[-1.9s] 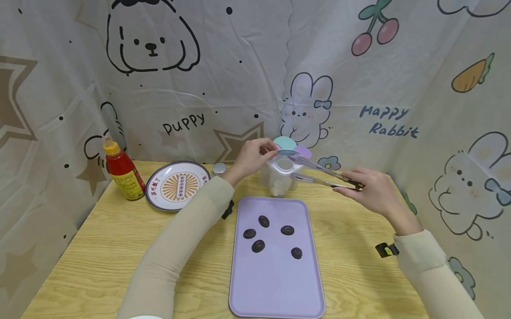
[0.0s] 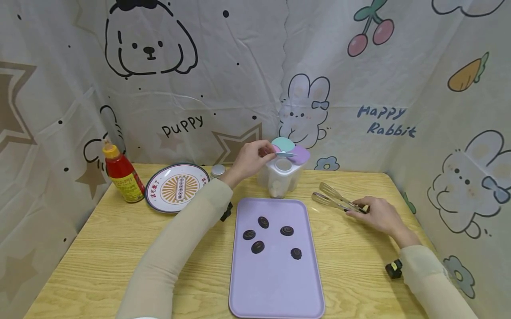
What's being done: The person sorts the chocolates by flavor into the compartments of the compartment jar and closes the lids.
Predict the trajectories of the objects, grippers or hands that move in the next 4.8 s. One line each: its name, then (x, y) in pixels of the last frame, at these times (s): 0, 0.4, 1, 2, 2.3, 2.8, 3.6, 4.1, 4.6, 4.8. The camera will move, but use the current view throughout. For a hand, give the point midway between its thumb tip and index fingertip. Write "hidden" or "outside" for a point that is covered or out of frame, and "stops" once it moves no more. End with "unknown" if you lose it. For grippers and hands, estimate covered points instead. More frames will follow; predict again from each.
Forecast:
metal tongs: (343, 202) (342, 204) (343, 209) (328, 200) stops
left hand: (274, 155) (274, 155) (274, 156) (274, 162) (275, 164) (276, 167) (277, 169) (277, 169) (288, 170) (288, 170)
right hand: (347, 206) (344, 208) (342, 204) (289, 165) (286, 166) (284, 171) (285, 172) (287, 172) (296, 160) (295, 157)

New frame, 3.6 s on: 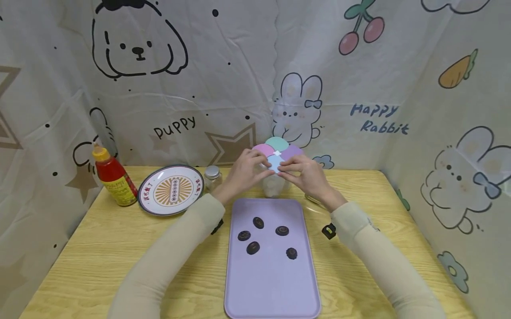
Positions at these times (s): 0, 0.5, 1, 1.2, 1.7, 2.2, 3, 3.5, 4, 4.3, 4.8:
left hand: (271, 169) (271, 169) (282, 170) (282, 169) (268, 168) (257, 163) (259, 163) (260, 164) (260, 157) (262, 153) (263, 151)
right hand: (278, 172) (281, 172) (290, 159) (289, 157) (287, 164) (283, 169) (275, 171) (275, 167) (276, 156) (277, 152) (283, 152)

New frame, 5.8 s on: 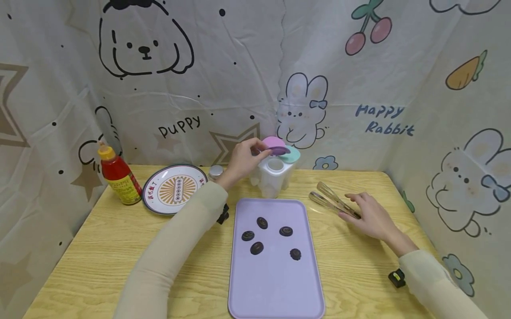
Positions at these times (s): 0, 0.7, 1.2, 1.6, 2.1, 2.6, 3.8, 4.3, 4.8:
metal tongs: (340, 206) (341, 206) (343, 204) (342, 206) (333, 208) (321, 225) (313, 232) (312, 233) (316, 215)
dark oval chocolate: (286, 230) (286, 230) (286, 230) (286, 230) (286, 230) (286, 230) (286, 231) (283, 232) (286, 212)
right hand: (340, 203) (344, 211) (350, 209) (351, 213) (340, 214) (330, 228) (323, 234) (323, 237) (326, 221)

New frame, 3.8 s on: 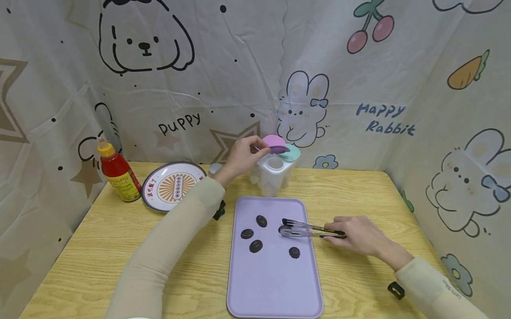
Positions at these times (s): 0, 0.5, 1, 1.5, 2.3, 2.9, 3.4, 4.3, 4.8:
metal tongs: (313, 230) (312, 231) (316, 214) (315, 176) (304, 163) (311, 169) (317, 191) (322, 242) (323, 252)
dark oval chocolate: (285, 229) (283, 230) (285, 210) (285, 170) (277, 159) (270, 187) stops
right hand: (323, 233) (322, 236) (325, 220) (326, 183) (315, 168) (322, 175) (327, 195) (333, 243) (333, 253)

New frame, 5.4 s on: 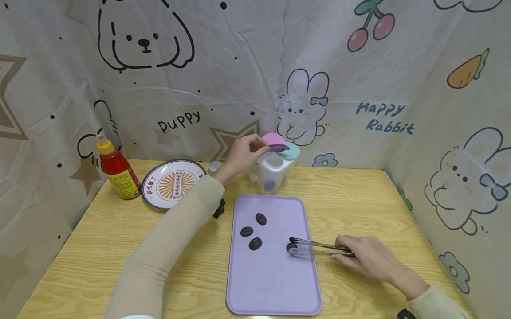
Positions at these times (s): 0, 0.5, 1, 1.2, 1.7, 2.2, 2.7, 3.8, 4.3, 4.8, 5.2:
metal tongs: (320, 249) (317, 235) (320, 197) (317, 185) (307, 163) (303, 161) (306, 164) (300, 212) (290, 219) (284, 218) (289, 213)
dark oval chocolate: (291, 247) (289, 233) (290, 192) (288, 180) (280, 159) (276, 157) hidden hidden hidden hidden hidden
right hand: (332, 252) (330, 240) (332, 206) (329, 193) (319, 172) (314, 167) (318, 170) (310, 215) (300, 220) (295, 221) (301, 216)

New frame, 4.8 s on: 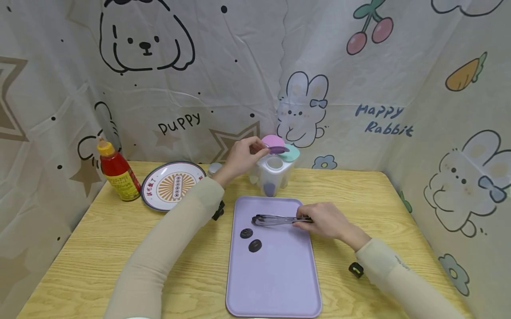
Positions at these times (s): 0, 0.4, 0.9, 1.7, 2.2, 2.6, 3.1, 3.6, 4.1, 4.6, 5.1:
metal tongs: (284, 220) (288, 215) (305, 182) (304, 164) (309, 189) (296, 221) (284, 238) (280, 241) (282, 240) (303, 207) (311, 167)
dark oval chocolate: (258, 220) (262, 212) (276, 177) hidden hidden hidden hidden hidden hidden hidden hidden
dark oval chocolate: (255, 245) (255, 245) (255, 245) (255, 245) (255, 245) (255, 245) (255, 245) (254, 246) (254, 245) (274, 204) (281, 161)
right hand: (295, 223) (300, 218) (318, 189) (317, 170) (321, 194) (308, 223) (296, 237) (292, 241) (296, 241) (315, 211) (322, 176)

